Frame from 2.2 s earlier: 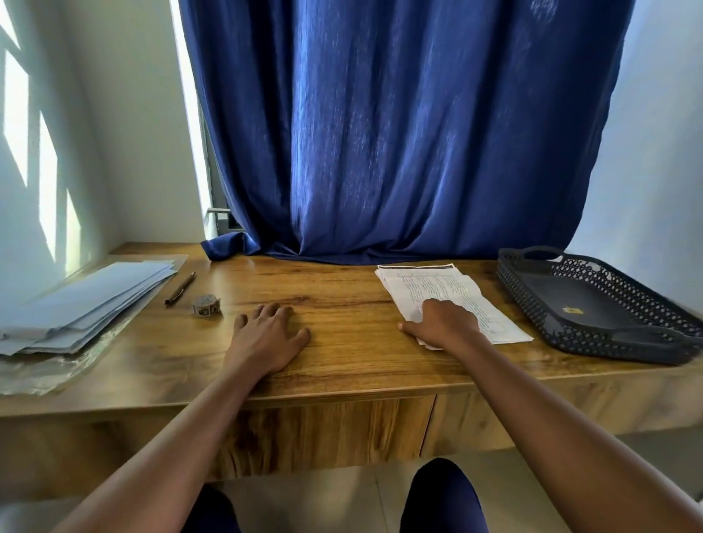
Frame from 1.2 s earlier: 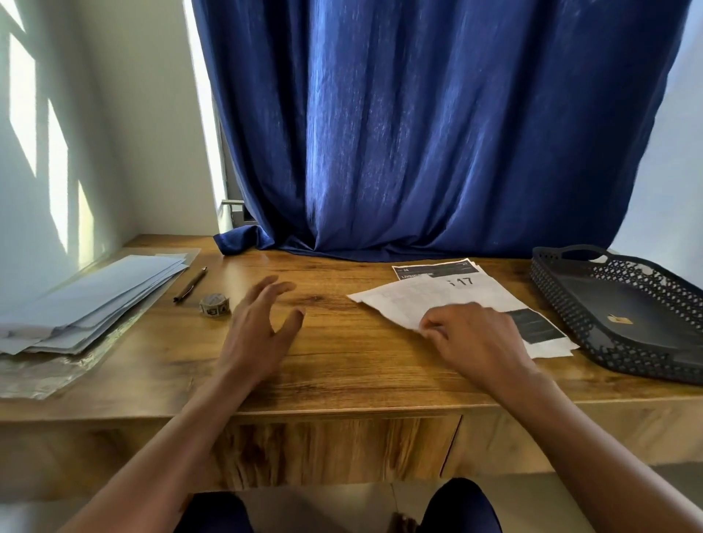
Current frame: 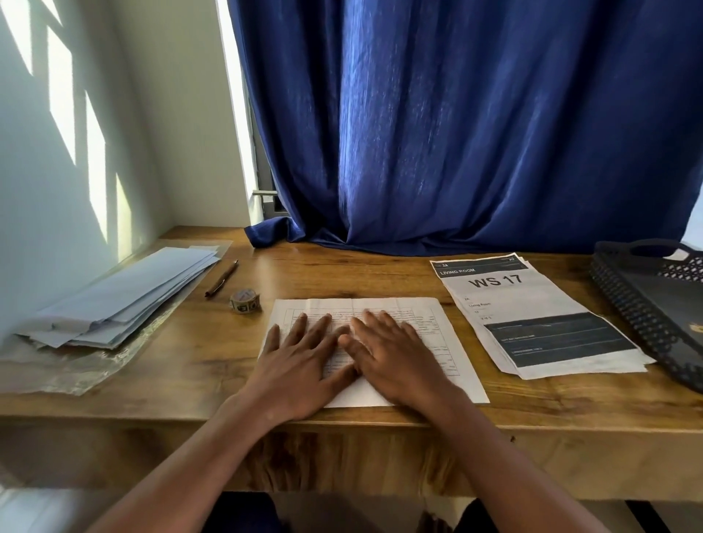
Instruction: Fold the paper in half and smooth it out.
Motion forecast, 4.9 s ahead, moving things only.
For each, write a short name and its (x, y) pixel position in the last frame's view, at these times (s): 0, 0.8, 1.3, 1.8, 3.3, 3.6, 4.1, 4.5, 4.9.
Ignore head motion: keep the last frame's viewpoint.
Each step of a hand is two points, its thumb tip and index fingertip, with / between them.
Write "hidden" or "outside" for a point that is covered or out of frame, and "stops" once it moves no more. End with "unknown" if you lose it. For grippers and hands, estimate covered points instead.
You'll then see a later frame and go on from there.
white printed sheet of paper: (368, 349) (360, 351) (364, 349) (357, 353) (361, 329) (357, 335) (360, 337) (356, 333) (354, 333)
left hand: (359, 365)/(346, 318) (352, 331)/(344, 300) (356, 334)/(350, 298) (330, 343)/(320, 307) (299, 327)/(304, 306) (312, 313)/(282, 272) (314, 308)/(314, 287) (354, 339)/(345, 304) (353, 341)/(343, 304)
right hand: (343, 339)/(351, 312) (386, 333)/(395, 305) (377, 327)/(384, 298) (387, 329)/(399, 303) (410, 322)/(410, 315) (387, 306)/(415, 269) (409, 294)/(410, 281) (368, 330)/(369, 305) (362, 331)/(364, 302)

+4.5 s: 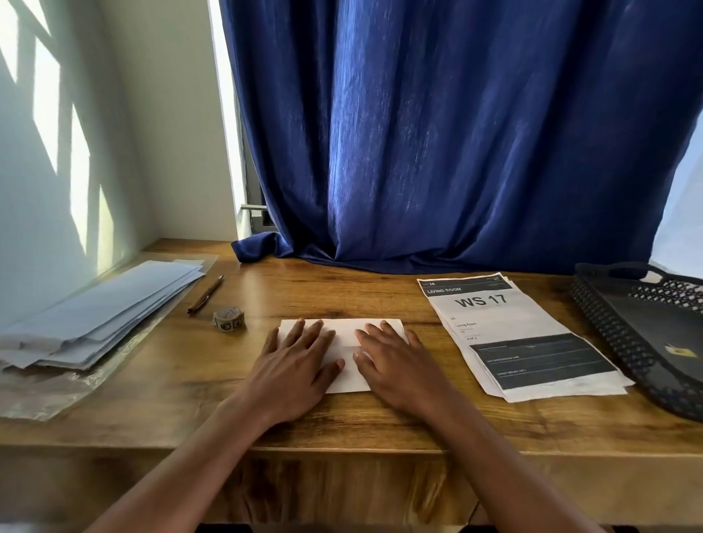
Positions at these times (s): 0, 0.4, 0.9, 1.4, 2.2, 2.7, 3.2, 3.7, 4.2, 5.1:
white printed sheet of paper: (343, 353) (341, 353) (342, 353) (346, 352) (341, 398) (347, 381) (343, 374) (345, 362) (348, 371) (342, 372)
left hand: (341, 360)/(332, 323) (340, 361)/(330, 323) (327, 357)/(319, 321) (357, 382)/(344, 333) (300, 463)/(322, 407) (304, 381)/(309, 342) (298, 375)/(304, 378) (305, 336)/(300, 319) (320, 354)/(319, 320) (312, 376)/(309, 336)
right hand: (356, 350)/(357, 324) (350, 351)/(352, 321) (364, 354)/(372, 323) (364, 352)/(372, 322) (383, 470)/(373, 388) (387, 408)/(391, 339) (394, 368)/(392, 357) (392, 343)/(401, 313) (388, 353)/(392, 325) (358, 387)/(375, 335)

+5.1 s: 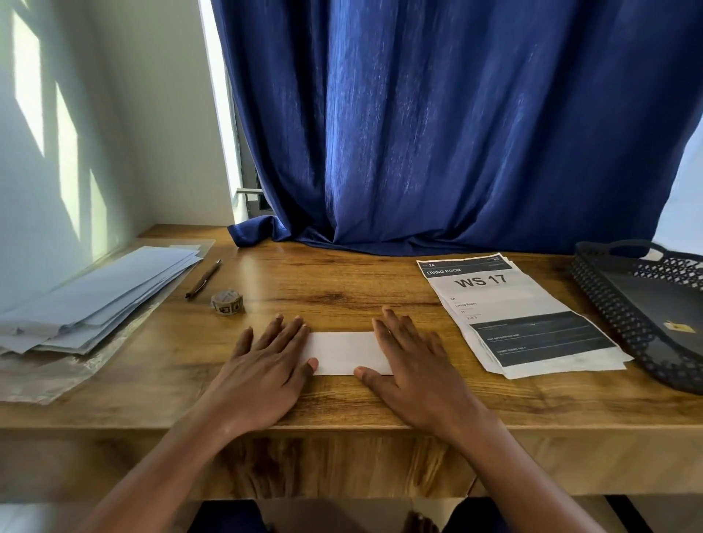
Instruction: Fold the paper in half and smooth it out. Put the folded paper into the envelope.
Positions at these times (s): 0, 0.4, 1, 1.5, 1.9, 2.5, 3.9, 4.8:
white printed sheet of paper: (343, 353) (348, 366) (398, 328) (356, 325) (354, 329) (355, 331) (433, 354) (434, 370)
white envelope: (104, 285) (104, 285) (104, 285) (104, 285) (104, 285) (125, 273) (371, 277) (347, 284)
left hand: (313, 357)/(308, 318) (308, 348)/(301, 311) (306, 353)/(299, 321) (308, 356)/(305, 323) (192, 271)/(195, 268) (129, 294)/(109, 292) (354, 308)/(357, 317) (411, 358)/(429, 270)
right hand: (359, 367)/(375, 315) (333, 432)/(344, 351) (406, 316)/(397, 328) (351, 301)/(357, 303) (345, 304)/(350, 305) (344, 306)/(349, 306) (424, 298)/(419, 299) (414, 311)/(419, 307)

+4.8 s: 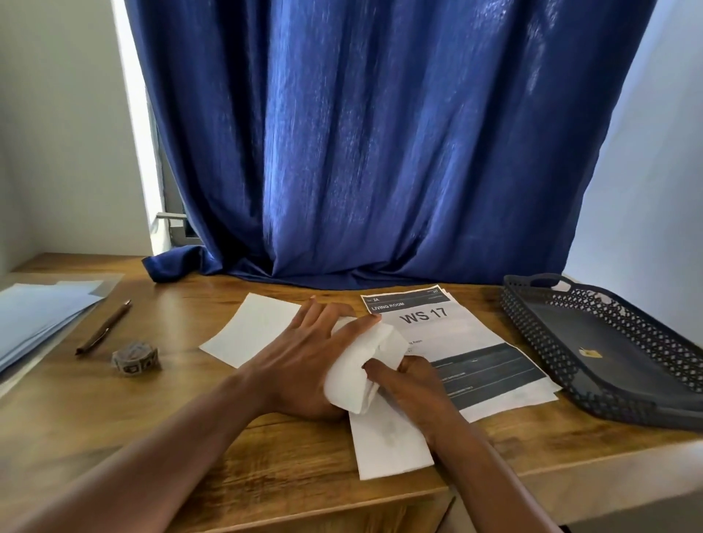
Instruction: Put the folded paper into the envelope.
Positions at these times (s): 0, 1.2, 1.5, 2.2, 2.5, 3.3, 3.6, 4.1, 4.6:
white printed sheet of paper: (384, 423) (449, 368) (451, 395) (401, 373) (381, 360) (385, 344) (377, 317) hidden hidden
white envelope: (288, 341) (258, 322) (258, 322) (272, 327) (264, 328) (263, 327) (265, 326) (264, 328) (261, 355)
left hand: (360, 412)/(377, 313) (350, 367)/(340, 281) (356, 368)/(348, 282) (363, 389)/(370, 308) (357, 381)/(359, 299) (357, 373)/(351, 289) (358, 373)/(352, 288) (353, 376)/(349, 290) (333, 366)/(333, 330)
right hand: (361, 358)/(366, 352) (431, 346)/(463, 282) (426, 365)/(431, 365) (374, 349)/(406, 329) (354, 339)/(390, 304) (407, 337)/(404, 349) (356, 332)/(356, 333) (350, 329)/(342, 340) (383, 346)/(378, 344)

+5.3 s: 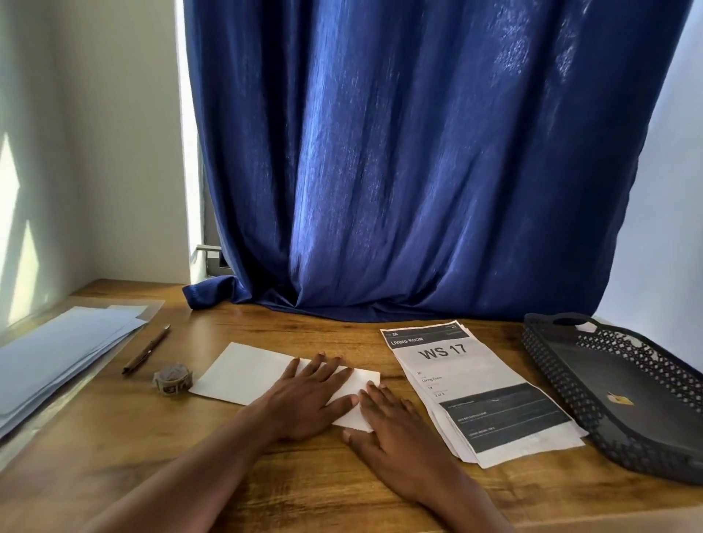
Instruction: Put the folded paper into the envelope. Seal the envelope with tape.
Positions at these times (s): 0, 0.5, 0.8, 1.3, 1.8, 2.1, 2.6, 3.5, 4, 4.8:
white envelope: (288, 385) (302, 462) (283, 508) (271, 446) (284, 449) stops
small patterned tape roll: (172, 379) (172, 379) (172, 379) (172, 379) (172, 379) (172, 379) (172, 379) (338, 405) (337, 421) (328, 407)
left hand: (353, 399)/(352, 363) outside/(305, 416) outside/(226, 497) (157, 462)/(154, 402) (205, 452)/(200, 395) (209, 450)/(217, 428) (175, 419)/(173, 370) (339, 427)/(340, 383) (342, 444)/(344, 400) (338, 423)/(328, 391)
right hand: (345, 430)/(357, 387) outside/(374, 432) outside/(369, 488) (395, 429)/(391, 401) (371, 414)/(378, 401) (352, 414)/(358, 372) (329, 445)/(343, 391) (364, 406)/(359, 397) (358, 419)/(356, 409) (370, 411)/(369, 406)

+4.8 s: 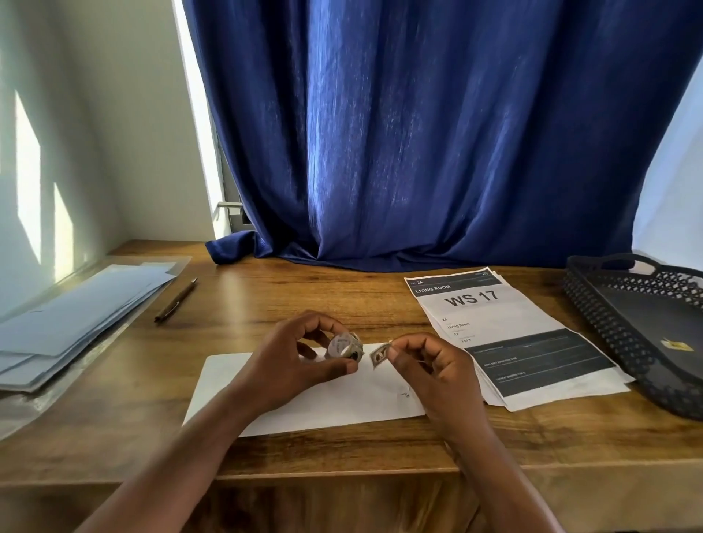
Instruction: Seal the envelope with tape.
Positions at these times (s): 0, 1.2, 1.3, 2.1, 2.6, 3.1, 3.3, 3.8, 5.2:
white envelope: (305, 393) (305, 393) (305, 393) (305, 393) (305, 393) (305, 393) (305, 393) (305, 393) (317, 385)
small patterned tape roll: (345, 348) (219, 312) stops
small patterned piece of tape: (380, 355) (398, 346) (394, 345) (371, 348) (367, 356) (366, 357) (367, 359) (368, 359) (388, 365)
left hand: (355, 364)/(346, 334) (383, 388)/(377, 341) (384, 389)/(372, 331) (384, 391)/(378, 342) (380, 391)/(375, 347) (380, 391)/(375, 348) (380, 391)/(376, 350) (383, 395)/(371, 359) (386, 404)/(357, 309)
right hand: (390, 352)/(388, 348) (405, 342)/(401, 337) (401, 341)/(398, 339) (367, 347)/(366, 348) (363, 356)/(363, 346) (356, 350)/(367, 334) (353, 350)/(369, 337) (355, 339)/(370, 334) (340, 357)/(348, 351)

